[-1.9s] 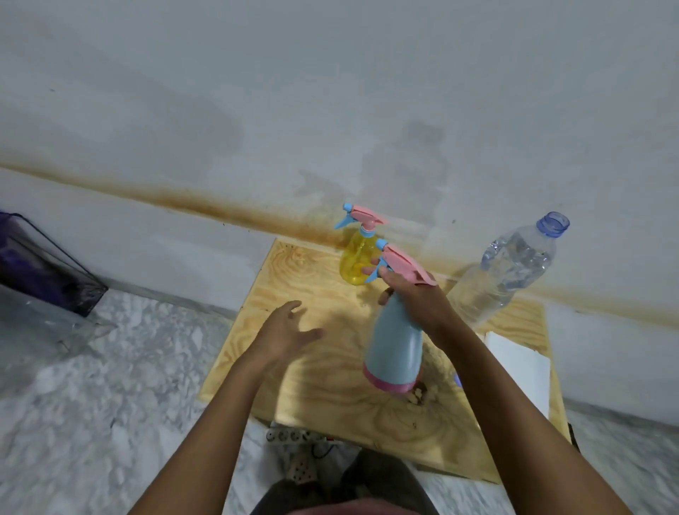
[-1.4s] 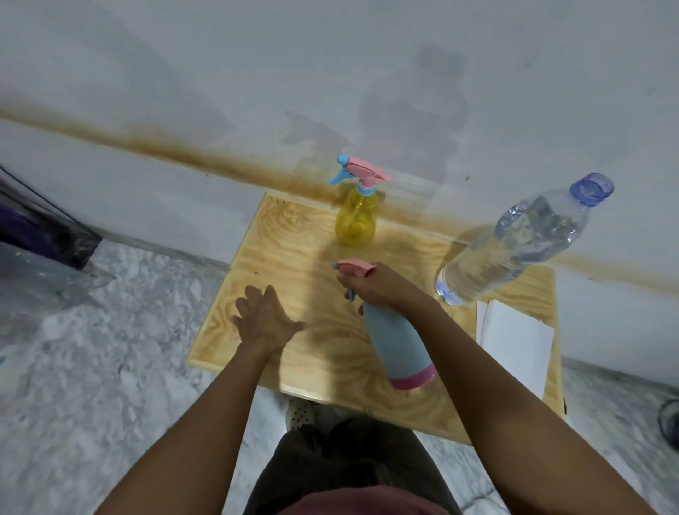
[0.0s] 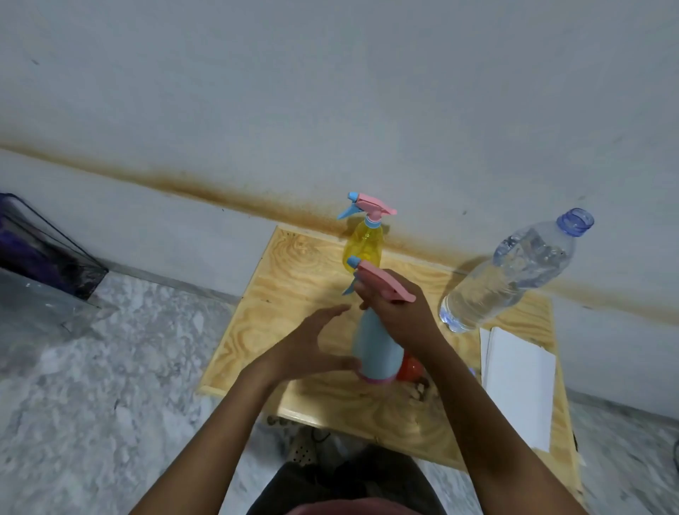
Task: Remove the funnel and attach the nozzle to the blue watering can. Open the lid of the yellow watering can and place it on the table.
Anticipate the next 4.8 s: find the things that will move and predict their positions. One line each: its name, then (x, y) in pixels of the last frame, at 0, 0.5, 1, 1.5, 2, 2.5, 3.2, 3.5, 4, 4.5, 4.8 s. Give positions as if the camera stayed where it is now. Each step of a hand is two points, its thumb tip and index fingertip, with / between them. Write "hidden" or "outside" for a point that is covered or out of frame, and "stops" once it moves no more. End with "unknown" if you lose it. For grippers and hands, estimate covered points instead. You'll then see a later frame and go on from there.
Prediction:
blue spray bottle: (378, 342) (334, 296) (308, 228) (311, 231) stops
yellow spray bottle body: (364, 244) (364, 244) (364, 244) (361, 244) (361, 264) (373, 283) (387, 290) (385, 288) (383, 291) (375, 299) (371, 304)
pink and blue spray nozzle with tube: (370, 206) (370, 206) (370, 206) (371, 207) (386, 190) (395, 193) (414, 195) (422, 198) (423, 201) (397, 215) (403, 241)
left hand: (361, 363)/(349, 306) (351, 311)/(334, 272) (315, 244)/(300, 217) (322, 245)/(309, 218) (373, 284)/(349, 242) (384, 298)/(372, 251) (400, 295)/(393, 256) (401, 294)/(395, 249) (402, 302)/(389, 253) (394, 313)/(379, 270) (394, 315)/(374, 269)
right hand: (359, 286)/(356, 280) (333, 270)/(344, 255) (360, 233)/(379, 221) (367, 225)/(375, 219) (376, 225)/(389, 218) (380, 228)/(398, 216) (410, 221)/(412, 196) (403, 222)/(401, 211) (410, 225)/(410, 211) (397, 240)/(406, 222) (389, 246)/(397, 228)

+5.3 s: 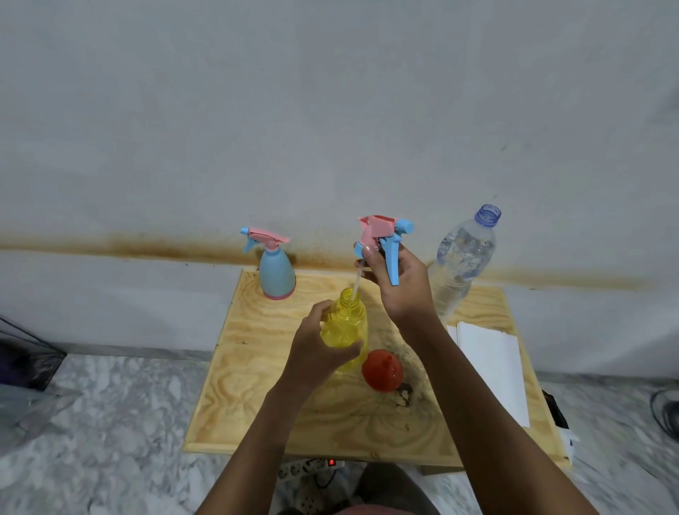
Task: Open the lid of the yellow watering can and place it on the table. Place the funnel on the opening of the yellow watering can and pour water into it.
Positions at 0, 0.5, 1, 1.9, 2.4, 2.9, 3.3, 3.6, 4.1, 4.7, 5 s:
yellow spray bottle body: (345, 324) (343, 339) (346, 344) (340, 349) (342, 346) (346, 344) (347, 355) stops
pink and blue spray nozzle with tube: (379, 231) (442, 202) (387, 276) (373, 319) (375, 325) stops
red funnel: (382, 370) (382, 370) (382, 370) (382, 370) (382, 368) (385, 368) (394, 327) (371, 313) (355, 311) stops
left hand: (364, 345)/(340, 306) (359, 362)/(340, 320) (367, 359)/(347, 328) (363, 360)/(345, 332) (367, 360)/(345, 331) (370, 356)/(340, 325) (370, 342)/(342, 290) (358, 305)/(362, 289) (341, 297)/(338, 299) (332, 299)/(338, 315) (333, 299)/(330, 293)
right hand: (368, 245)/(365, 240) (423, 218)/(413, 210) (388, 286)/(398, 281) (378, 325)/(386, 317) (384, 360)/(394, 344) (399, 349)/(399, 341) (408, 302)/(403, 293) (379, 281)/(374, 277) (372, 306)/(364, 299) stops

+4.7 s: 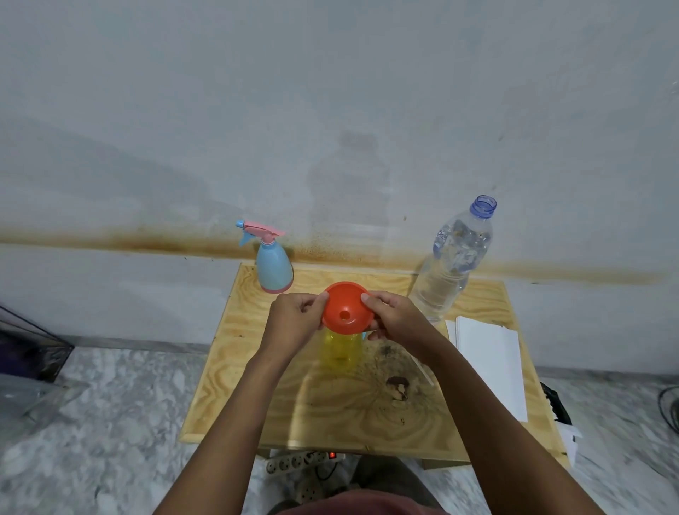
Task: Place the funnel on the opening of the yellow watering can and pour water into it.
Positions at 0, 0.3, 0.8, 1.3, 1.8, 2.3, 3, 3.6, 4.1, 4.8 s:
clear plastic water bottle: (454, 258) (454, 258) (454, 258) (455, 261) (454, 257) (453, 251) (445, 307) (450, 357) (458, 375) (464, 382)
left hand: (325, 291)/(331, 308) (326, 291)/(324, 285) (326, 294)/(327, 284) (325, 295)/(327, 284) (325, 297)/(328, 281) (324, 298)/(324, 284) stops
right hand: (361, 297)/(355, 297) (366, 295)/(361, 296) (456, 279)/(491, 263) (433, 265)/(483, 231) (437, 254)/(479, 226) (444, 240)/(474, 210) (422, 281)/(421, 236) (410, 322)/(396, 288) (408, 336)/(402, 326) (412, 345)/(417, 344)

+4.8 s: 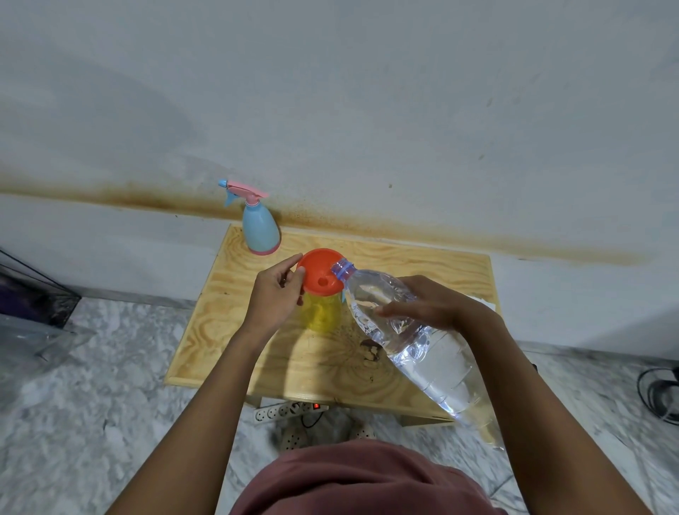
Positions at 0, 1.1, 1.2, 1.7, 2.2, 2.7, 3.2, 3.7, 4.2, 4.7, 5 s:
clear plastic water bottle: (420, 345) (419, 348) (420, 348) (418, 345) (415, 346) (416, 345) (425, 296) (430, 218) stops
right hand: (375, 309)/(381, 308) (375, 311)/(385, 312) (376, 312)/(386, 313) (374, 313)/(383, 309) (370, 313)/(379, 311) (371, 314)/(379, 311) (414, 272)/(422, 216) (422, 198)/(460, 171) (409, 210)/(453, 187) (386, 255)/(401, 242) (342, 264)/(339, 263)

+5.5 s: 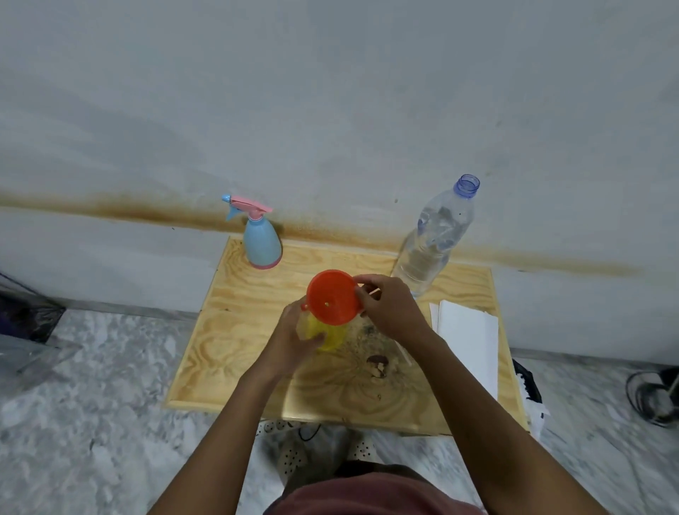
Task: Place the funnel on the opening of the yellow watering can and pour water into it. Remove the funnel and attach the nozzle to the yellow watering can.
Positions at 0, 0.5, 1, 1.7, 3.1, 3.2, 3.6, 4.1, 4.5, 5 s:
yellow spray bottle body: (327, 334) (328, 321) (327, 321) (326, 322) (325, 318) (325, 318) (322, 317) (320, 309) (326, 307) (329, 295)
pink and blue spray nozzle with tube: (359, 294) (359, 294) (359, 294) (357, 293) (353, 282) (352, 282) (349, 284) (360, 223) (395, 171) (336, 223)
red funnel: (333, 297) (375, 318) (368, 339) stops
left hand: (324, 333)/(320, 301) (339, 327)/(324, 296) (337, 328)/(326, 298) (335, 332)/(322, 303) (342, 328)/(326, 300) (341, 328)/(325, 300) (340, 326)/(324, 299) (339, 318)/(324, 291) (345, 319)/(327, 289) (352, 300)/(328, 270)
right hand: (355, 287)/(351, 276) (394, 330)/(397, 329) (388, 362)/(391, 359) (368, 305)/(371, 294) (364, 288)/(366, 274) (361, 286)/(363, 269) (361, 284)/(359, 280) (363, 236)/(370, 227) (389, 191)/(394, 174) (338, 239)/(342, 223)

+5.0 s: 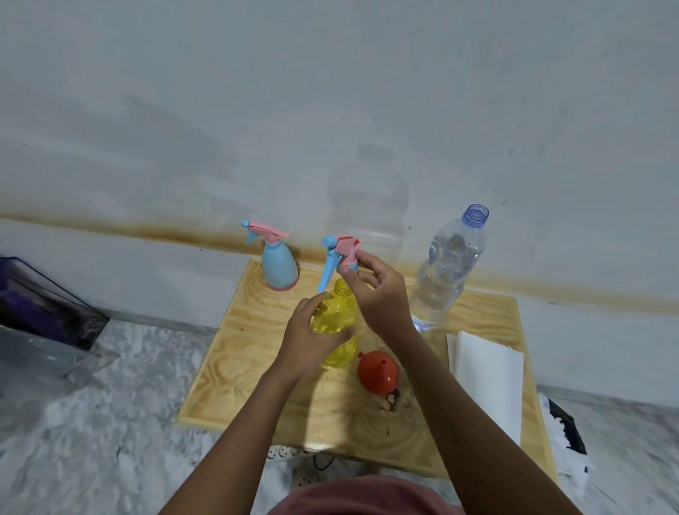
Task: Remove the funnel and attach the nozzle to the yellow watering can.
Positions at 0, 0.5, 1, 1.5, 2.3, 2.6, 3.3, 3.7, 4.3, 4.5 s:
yellow spray bottle body: (336, 321) (338, 313) (344, 307) (349, 299) (353, 308) (351, 310) (342, 341) (377, 368) (362, 367) (363, 367)
pink and blue spray nozzle with tube: (342, 251) (342, 253) (350, 234) (361, 225) (353, 229) (351, 231) (339, 260) (322, 296) (313, 305) (312, 304)
left hand: (356, 328)/(336, 296) (360, 312)/(339, 283) (366, 303)/(348, 269) (369, 294)/(354, 261) (372, 300)/(366, 269) (369, 307)/(367, 276) (350, 344)/(349, 310) (286, 346)/(256, 331) (291, 362)/(256, 342) (290, 362)/(257, 342)
right hand: (341, 267)/(347, 251) (339, 273)/(348, 260) (344, 263)/(348, 250) (354, 253)/(350, 242) (349, 256)/(360, 241) (358, 260)/(350, 245) (324, 263)/(312, 256) (314, 305)/(308, 302) (304, 315)/(301, 317) (305, 314)/(302, 316)

